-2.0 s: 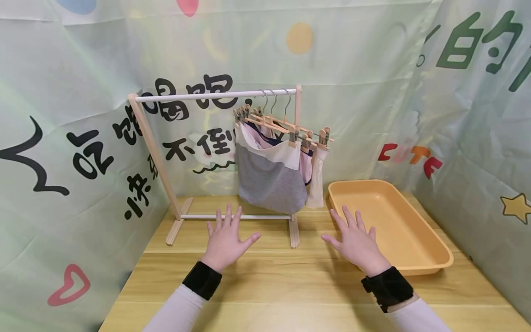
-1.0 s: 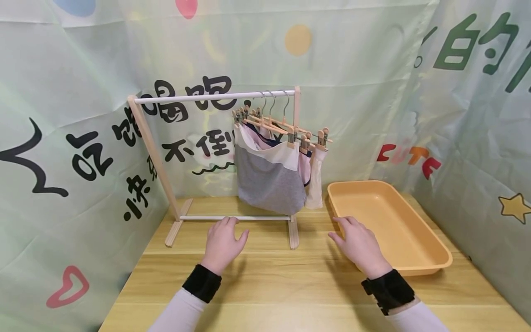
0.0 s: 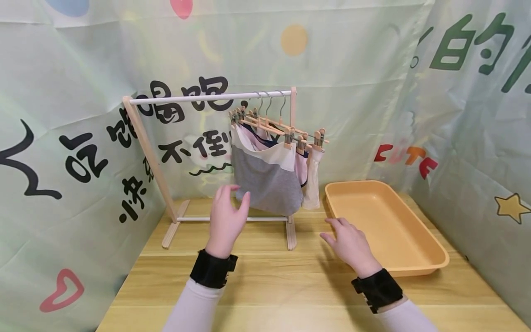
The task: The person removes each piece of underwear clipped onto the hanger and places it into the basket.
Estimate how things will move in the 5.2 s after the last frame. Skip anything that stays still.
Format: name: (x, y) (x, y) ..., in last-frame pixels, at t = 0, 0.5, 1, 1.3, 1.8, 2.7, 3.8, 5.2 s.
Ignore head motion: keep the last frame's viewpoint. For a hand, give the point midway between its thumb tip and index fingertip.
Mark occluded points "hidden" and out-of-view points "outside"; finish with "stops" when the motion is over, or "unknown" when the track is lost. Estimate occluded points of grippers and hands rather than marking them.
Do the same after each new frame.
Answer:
grey and white underwear: (266, 179) (266, 179) (266, 179) (266, 179) (300, 189) (295, 189) (269, 197) (240, 195)
wooden clip hanger: (259, 125) (259, 125) (259, 125) (259, 125) (260, 125) (258, 126) (245, 125) (228, 125)
left hand: (247, 192) (271, 162) (290, 139) (294, 132) (298, 131) (297, 136) (263, 137) (238, 133)

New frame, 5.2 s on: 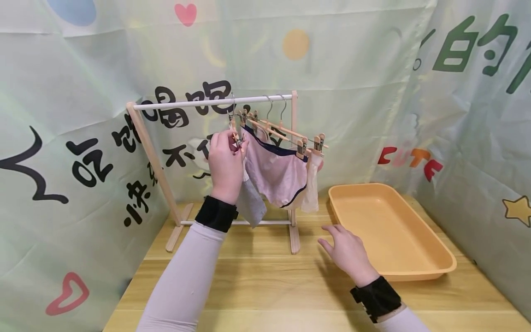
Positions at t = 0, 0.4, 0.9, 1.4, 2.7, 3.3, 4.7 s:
grey and white underwear: (250, 198) (245, 197) (237, 192) (230, 200) (218, 205) (216, 208) (228, 211)
wooden clip hanger: (233, 128) (229, 128) (222, 131) (216, 138) (205, 162) (203, 170) (222, 182)
left hand: (244, 136) (239, 137) (229, 136) (221, 148) (200, 179) (197, 190) (207, 198)
right hand: (326, 235) (327, 235) (326, 235) (325, 231) (330, 227) (331, 225) (330, 219)

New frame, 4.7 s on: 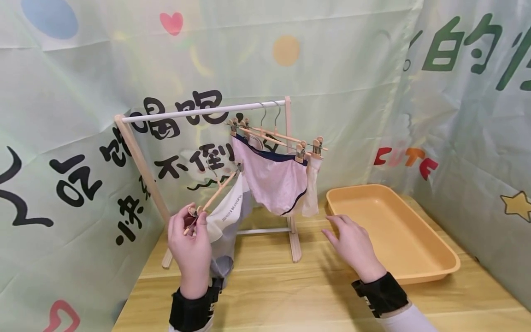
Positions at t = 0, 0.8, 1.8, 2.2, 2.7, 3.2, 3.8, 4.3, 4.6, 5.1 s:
grey and white underwear: (226, 221) (236, 235) (273, 253) (275, 253) (276, 253) (280, 254) (282, 261) (284, 266) (284, 268) (284, 271)
wooden clip hanger: (218, 192) (237, 199) (273, 216) (274, 216) (274, 217) (274, 219) (275, 225) (272, 232) (270, 237) (267, 241)
left hand: (202, 210) (209, 215) (231, 216) (233, 214) (233, 215) (233, 220) (238, 225) (260, 226) (274, 234) (276, 242)
right hand: (330, 224) (327, 220) (328, 201) (327, 204) (327, 207) (328, 208) (327, 209) (320, 214) (316, 219) (313, 223)

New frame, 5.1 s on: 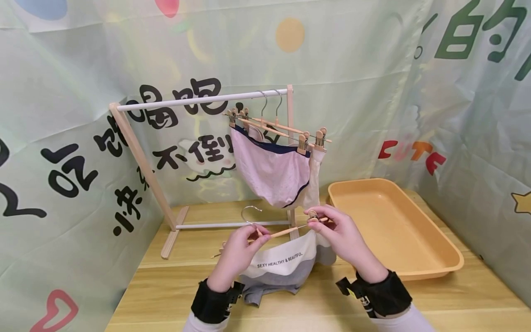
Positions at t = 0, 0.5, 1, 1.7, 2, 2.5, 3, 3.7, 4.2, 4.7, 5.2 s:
grey and white underwear: (282, 267) (281, 268) (283, 265) (283, 265) (283, 265) (283, 265) (283, 266) (283, 266) (283, 269) (288, 277) (288, 278)
right hand: (313, 220) (312, 219) (312, 220) (313, 228) stops

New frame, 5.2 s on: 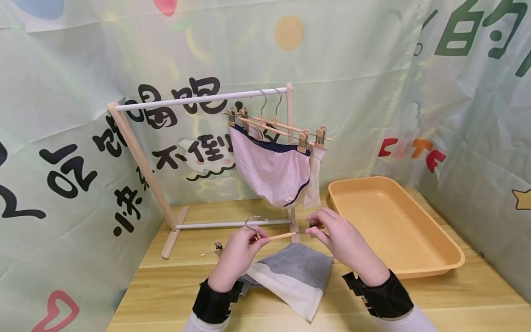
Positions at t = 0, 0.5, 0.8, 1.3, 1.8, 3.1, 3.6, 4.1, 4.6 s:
grey and white underwear: (289, 277) (289, 277) (288, 277) (288, 278) (286, 279) (285, 281) (282, 279) (280, 275) (278, 273)
wooden clip hanger: (265, 240) (265, 240) (266, 240) (267, 240) (272, 243) (278, 245) (280, 244) (286, 236) (288, 234)
left hand: (272, 241) (273, 242) (275, 242) (274, 242) (277, 244) (284, 248) (263, 230) (240, 221) (250, 227)
right hand: (312, 229) (312, 227) (316, 226) (315, 227) (296, 235) (285, 254) (288, 247) (293, 240) (295, 238)

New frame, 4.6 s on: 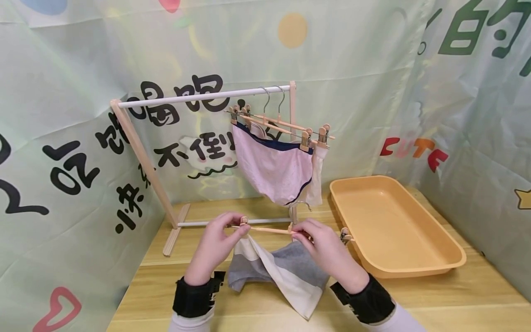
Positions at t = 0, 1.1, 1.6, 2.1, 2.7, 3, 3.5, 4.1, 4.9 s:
wooden clip hanger: (290, 232) (292, 231) (293, 230) (293, 229) (294, 228) (295, 228) (296, 227) (293, 229) (276, 223)
left hand: (252, 225) (254, 220) (254, 219) (255, 219) (255, 220) (257, 221) (257, 222) (257, 221) (238, 217)
right hand: (297, 237) (299, 235) (299, 234) (300, 234) (300, 233) (301, 232) (302, 232) (299, 234) (302, 226)

